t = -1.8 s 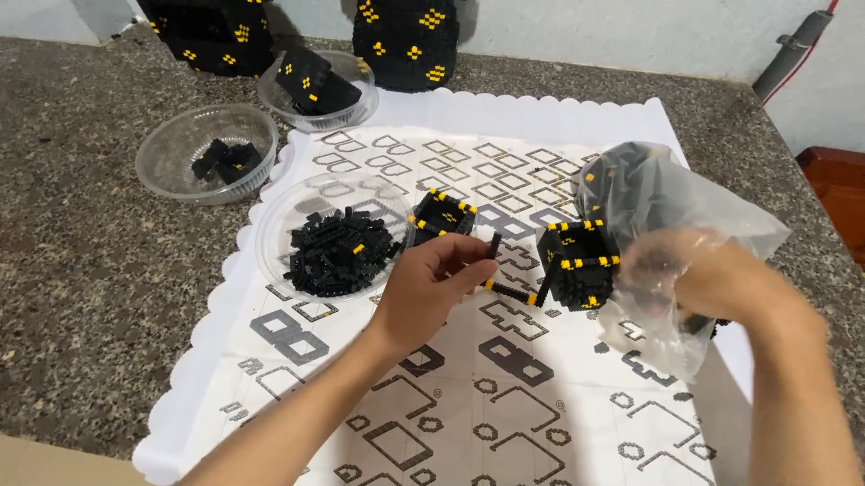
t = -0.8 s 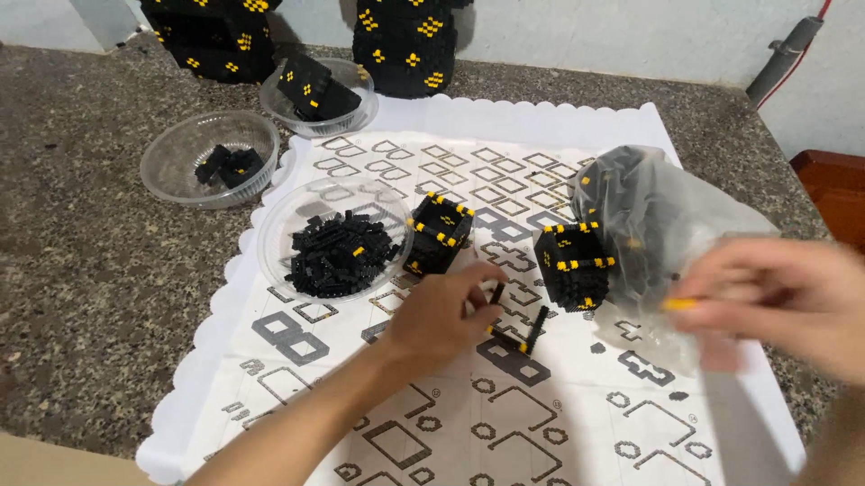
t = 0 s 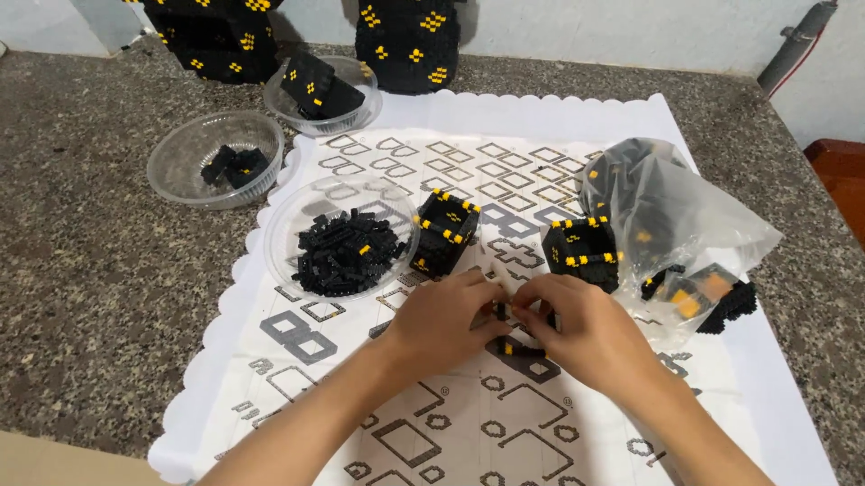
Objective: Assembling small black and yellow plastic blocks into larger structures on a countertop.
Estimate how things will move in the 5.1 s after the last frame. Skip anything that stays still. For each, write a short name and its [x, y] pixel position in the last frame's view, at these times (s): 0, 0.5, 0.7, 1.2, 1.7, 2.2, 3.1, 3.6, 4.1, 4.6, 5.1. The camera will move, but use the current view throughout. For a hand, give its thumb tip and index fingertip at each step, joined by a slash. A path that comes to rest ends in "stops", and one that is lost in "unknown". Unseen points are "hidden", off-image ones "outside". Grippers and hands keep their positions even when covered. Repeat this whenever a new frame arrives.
black and yellow block frame: [520, 344] [526, 350] [522, 355] [510, 354] [510, 346] [532, 336] [537, 344] [534, 336] [532, 333] stops
small yellow block: [593, 309] [539, 314] [520, 316] [520, 316] hidden hidden hidden hidden hidden hidden hidden
left hand: [507, 330]/[503, 303] [518, 336]/[507, 307] [507, 336]/[505, 319] [498, 319]/[505, 304] [492, 370]/[510, 299] [515, 349]/[515, 294] [514, 321]/[517, 305] [518, 313]/[519, 292] [521, 304]/[520, 287] [520, 301]/[521, 282] [518, 296]/[516, 281]
right hand: [525, 318]/[518, 304] [527, 313]/[522, 306] [528, 304]/[519, 291] [529, 307]/[519, 301] [526, 307]/[515, 296] [541, 302]/[531, 286] [531, 314]/[524, 295] [537, 301]/[539, 284] [532, 299]/[536, 278] [536, 298]/[532, 274] [537, 300]/[528, 274]

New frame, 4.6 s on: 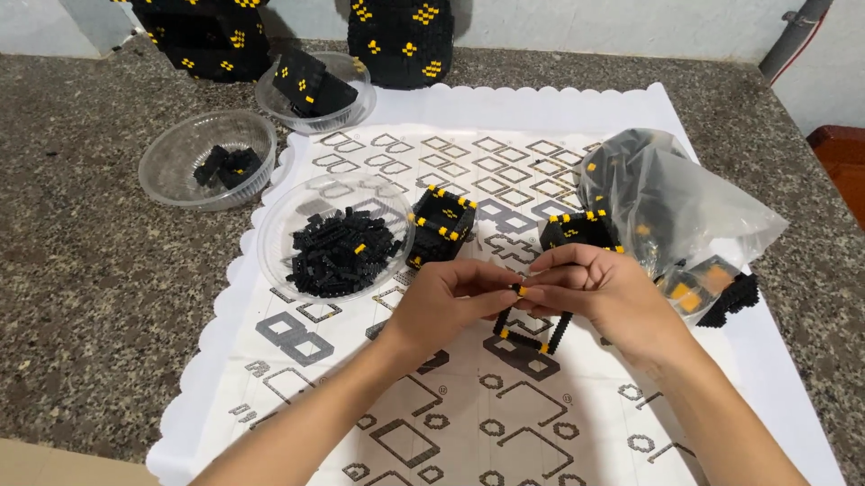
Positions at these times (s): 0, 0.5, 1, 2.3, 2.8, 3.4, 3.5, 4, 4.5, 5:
black and yellow block frame: [531, 325] [530, 326] [531, 330] [535, 331] [531, 346] [516, 348] [527, 342] stops
small white plastic mallet: hidden hidden hidden hidden hidden hidden [507, 279] [516, 284] [515, 305] [524, 295]
small yellow block: [523, 290] [521, 291] [520, 291] [522, 293] [519, 307] [507, 309] [515, 305] [509, 316] stops
left hand: [517, 298]/[519, 279] [515, 294]/[513, 278] [514, 295]/[515, 279] [515, 297]/[513, 282] [512, 312]/[513, 299] [482, 287]/[489, 280] [488, 285]/[494, 288] [501, 291]/[508, 294] [499, 309]/[510, 309] [507, 301]/[516, 300]
right hand: [534, 295]/[530, 271] [535, 297]/[526, 270] [533, 296]/[525, 269] [533, 298]/[521, 278] [531, 326]/[516, 295] [519, 391]/[517, 332] [520, 378]/[520, 326] [535, 365]/[540, 356] [537, 363]/[540, 358] [543, 367]/[549, 365]

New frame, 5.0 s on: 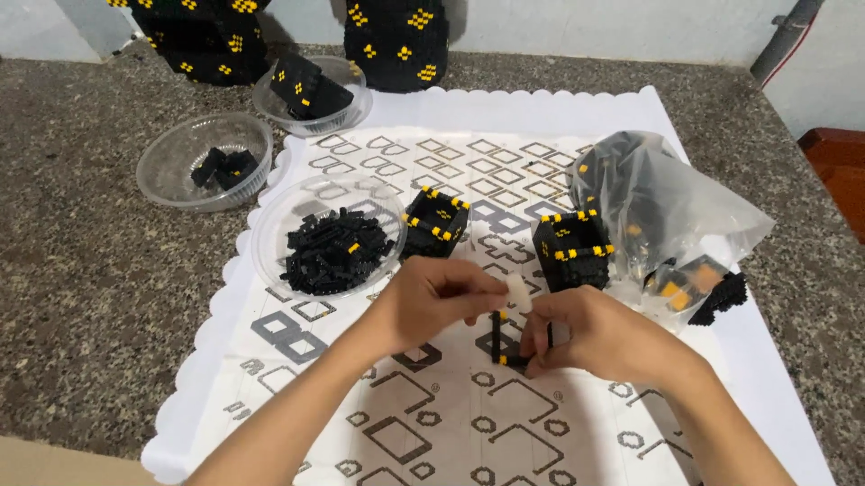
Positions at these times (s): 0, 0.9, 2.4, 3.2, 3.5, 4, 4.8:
small white plastic mallet: [515, 293] [506, 306] [481, 290] stops
left hand: [498, 298]/[507, 297] [491, 311]/[496, 313] [358, 255]/[374, 239] [349, 223]/[355, 211] [360, 237]/[360, 208] [361, 218]/[369, 212] [522, 309]/[520, 288]
right hand: [535, 364]/[540, 362] [535, 364]/[534, 365] [530, 368]/[543, 364] [529, 363]/[535, 364] [534, 370]/[539, 366] [531, 377]/[539, 367] [530, 305]/[527, 286]

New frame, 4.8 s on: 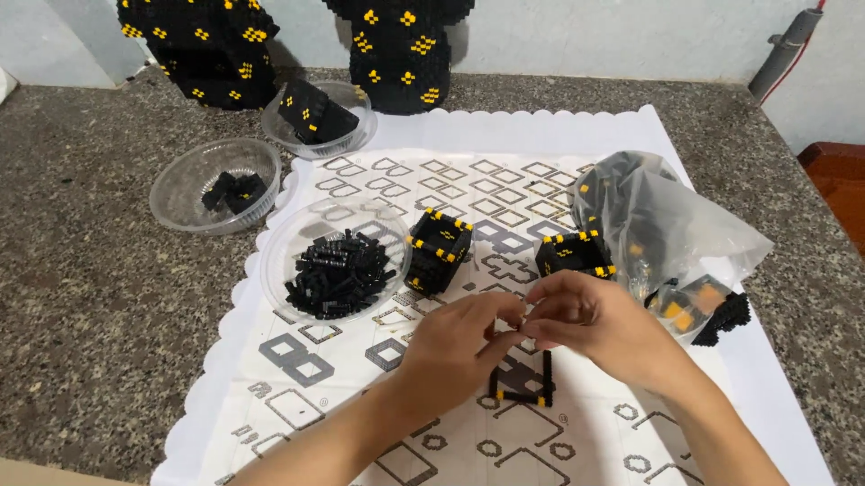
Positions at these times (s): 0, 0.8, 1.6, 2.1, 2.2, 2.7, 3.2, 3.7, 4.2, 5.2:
black and yellow block frame: [522, 375] [518, 360] [511, 358] [515, 351] [515, 352] [515, 352] [514, 356] [514, 358] [511, 362] [510, 369]
small yellow block: hidden [502, 330] [515, 307] [512, 308] [512, 307] [513, 307] [513, 309] [515, 309] [514, 308] [497, 338]
small black block: hidden [517, 322] [516, 315] hidden hidden hidden hidden hidden [510, 328] [507, 342]
left hand: [521, 332]/[518, 312] [503, 312]/[497, 316] [508, 320]/[514, 307] [502, 313]/[510, 309] [502, 311]/[510, 307] [504, 312]/[509, 310] [503, 318]/[504, 315] [504, 320]/[504, 320] [501, 323]/[502, 323] [413, 332]/[456, 326]
right hand: [529, 328]/[526, 308] [528, 315]/[518, 313] [528, 317]/[517, 305] [525, 321]/[522, 317] [524, 322]/[521, 322] [520, 324]/[522, 326] [520, 324]/[516, 324] [521, 328]/[518, 323] [519, 333]/[514, 324] [520, 348]/[518, 345]

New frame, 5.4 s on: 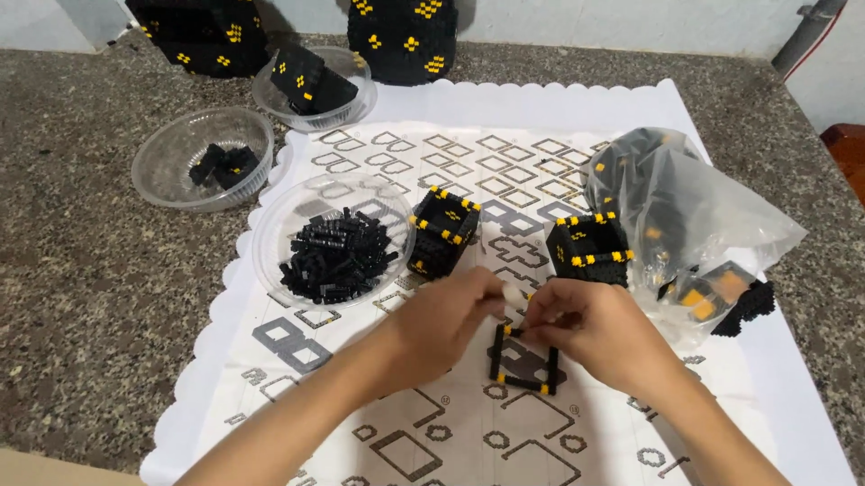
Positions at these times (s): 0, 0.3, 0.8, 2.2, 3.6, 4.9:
small white plastic mallet: [511, 294] [517, 318] [522, 310] [514, 316] [510, 306] [539, 330]
left hand: [497, 299]/[501, 308] [501, 326]/[497, 326] [511, 314]/[512, 321] [512, 320]/[498, 338] [499, 300]/[494, 298] [529, 327]/[525, 322]
right hand: [541, 334]/[532, 333] [544, 337]/[536, 333] [543, 334]/[539, 331] [535, 335]/[534, 337] [574, 286]/[558, 281] [545, 361]/[565, 347]

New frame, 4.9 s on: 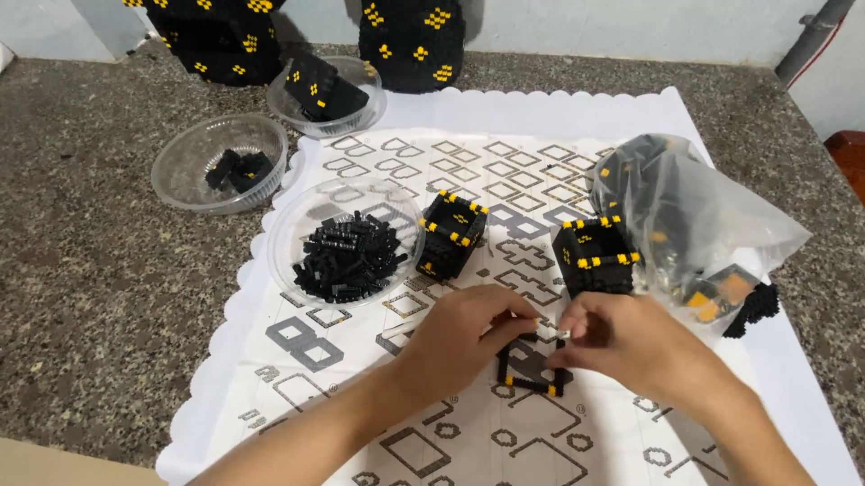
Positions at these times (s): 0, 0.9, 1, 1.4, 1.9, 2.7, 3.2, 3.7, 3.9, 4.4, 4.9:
black and yellow block frame: [531, 364] [504, 330] [503, 328] [502, 329] [503, 330] [505, 333] [511, 334] stops
small yellow block: hidden [511, 284] [514, 288] [521, 298] [521, 301] [522, 305] stops
small black block: [527, 337] hidden hidden hidden hidden hidden hidden hidden hidden [490, 312] hidden
left hand: [536, 324]/[532, 319] [512, 291]/[516, 280] [512, 294]/[519, 281] [515, 305]/[518, 291] [515, 304]/[518, 299] [517, 310]/[518, 303] [517, 309]/[521, 307] stops
right hand: [551, 359]/[571, 346] [534, 322]/[526, 297] [535, 320]/[527, 295] [535, 314]/[543, 296] [535, 315]/[551, 302] [533, 316]/[542, 297] [540, 318]/[544, 296] stops

